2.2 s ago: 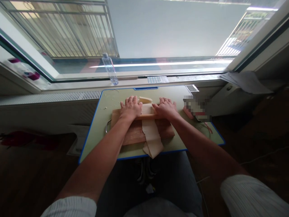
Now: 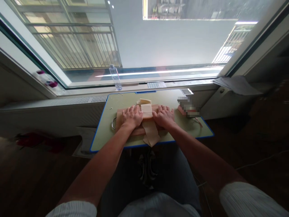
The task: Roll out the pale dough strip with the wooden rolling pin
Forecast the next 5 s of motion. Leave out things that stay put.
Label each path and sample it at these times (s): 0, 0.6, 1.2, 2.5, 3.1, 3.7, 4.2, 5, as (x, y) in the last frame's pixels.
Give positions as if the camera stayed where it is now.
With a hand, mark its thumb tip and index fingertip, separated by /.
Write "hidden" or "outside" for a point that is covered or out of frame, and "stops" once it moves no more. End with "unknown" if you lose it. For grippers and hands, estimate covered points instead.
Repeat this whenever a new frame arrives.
wooden rolling pin: (148, 119) (147, 115) (147, 113) (147, 115) (147, 113) (149, 121) (148, 116) (147, 113)
left hand: (141, 111)/(138, 106) (141, 110)/(138, 105) (140, 99)/(137, 96) (142, 104)/(138, 100) (141, 100)/(138, 97) (143, 117)/(139, 110) (141, 108)/(138, 103) (140, 101)/(138, 98)
right hand: (154, 111)/(159, 105) (153, 110)/(158, 105) (150, 100)/(157, 98) (151, 104)/(157, 101) (151, 101)/(157, 98) (155, 116)/(160, 110) (153, 107)/(157, 104) (153, 101)/(157, 100)

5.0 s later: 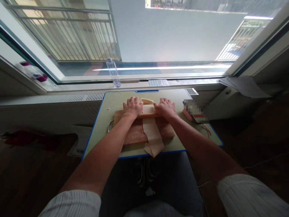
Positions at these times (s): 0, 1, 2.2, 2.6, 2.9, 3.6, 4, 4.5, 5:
wooden rolling pin: (148, 116) (149, 120) (150, 128) (148, 120) (148, 119) (148, 125) (147, 119) (148, 123) (149, 125)
left hand: (142, 102)/(138, 98) (143, 114)/(139, 107) (144, 124)/(140, 116) (142, 114)/(139, 106) (142, 110)/(139, 103) (146, 122)/(143, 113) (144, 109)/(140, 103) (144, 116)/(141, 109) (145, 122)/(141, 113)
right hand: (155, 102)/(160, 100) (157, 113)/(161, 109) (157, 122)/(159, 114) (154, 113)/(155, 104) (153, 109)/(155, 101) (153, 120)/(157, 112) (149, 109)/(155, 102) (152, 117)/(156, 109) (155, 120)/(159, 113)

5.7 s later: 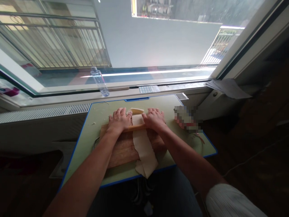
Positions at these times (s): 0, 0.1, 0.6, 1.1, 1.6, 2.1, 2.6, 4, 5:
wooden rolling pin: (137, 128) (137, 128) (139, 137) (140, 141) (141, 130) (142, 127) (144, 125) (135, 134) (137, 133)
left hand: (130, 112)/(125, 108) (131, 113)/(126, 109) (133, 131)/(129, 123) (133, 140)/(131, 130) (151, 172)/(153, 154) (147, 164)/(151, 163) (153, 187)/(161, 185) (125, 128)/(124, 124) (128, 125)/(128, 118)
right hand: (143, 113)/(147, 111) (144, 114)/(147, 111) (145, 132)/(148, 124) (150, 143)/(150, 136) (153, 133)/(153, 129) (155, 131)/(154, 126) (156, 130)/(155, 127) (149, 135)/(149, 130) (145, 120)/(149, 113)

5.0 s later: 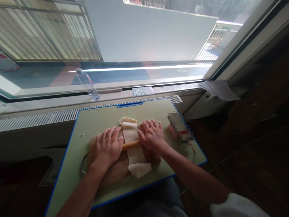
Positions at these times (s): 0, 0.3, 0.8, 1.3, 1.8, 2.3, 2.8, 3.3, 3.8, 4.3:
wooden rolling pin: (131, 145) (131, 146) (132, 144) (131, 137) (134, 148) (131, 137) (133, 143) (133, 145) (132, 136) (132, 143)
left hand: (121, 136)/(120, 128) (121, 139)/(121, 130) (121, 137)/(121, 128) (121, 128)/(120, 121) (124, 143)/(122, 133) (122, 128)/(120, 120) (123, 136)/(121, 126) (123, 137)/(122, 127) (122, 125)/(120, 119) (124, 136)/(122, 127)
right hand: (139, 131)/(143, 122) (142, 133)/(143, 126) (142, 132)/(144, 122) (138, 124)/(143, 116) (143, 138)/(147, 127) (139, 124)/(144, 115) (142, 132)/(146, 122) (141, 133)/(145, 123) (138, 122)/(142, 114) (141, 133)/(145, 122)

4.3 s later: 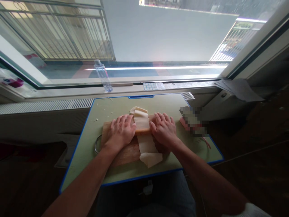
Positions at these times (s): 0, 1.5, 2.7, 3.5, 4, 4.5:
wooden rolling pin: (142, 131) (140, 128) (140, 125) (141, 123) (142, 129) (142, 128)
left hand: (134, 123)/(132, 116) (131, 114)/(132, 112) (132, 117)/(131, 120) (132, 112)/(130, 117) (133, 123)/(133, 118) (133, 122)/(133, 119)
right hand: (152, 122)/(155, 113) (148, 113)/(150, 107) (147, 111)/(152, 116) (147, 110)/(152, 116) (152, 120)/(152, 115) (151, 118)/(152, 114)

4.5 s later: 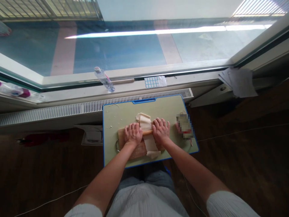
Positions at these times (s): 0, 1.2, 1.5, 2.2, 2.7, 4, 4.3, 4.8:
wooden rolling pin: (146, 133) (146, 130) (145, 128) (145, 127) (146, 130) (145, 126) (146, 129) (147, 133)
left hand: (140, 128)/(139, 124) (140, 125)/(138, 126) (140, 125)/(138, 123) (140, 123)/(138, 120) (142, 128)/(139, 124) (141, 121)/(137, 114) (142, 126)/(139, 118) (142, 132)/(138, 123)
right hand: (153, 125)/(154, 120) (151, 122)/(153, 123) (153, 122)/(153, 122) (151, 121)/(152, 115) (153, 127)/(154, 120) (150, 120)/(152, 113) (151, 124)/(153, 117) (155, 131)/(155, 122)

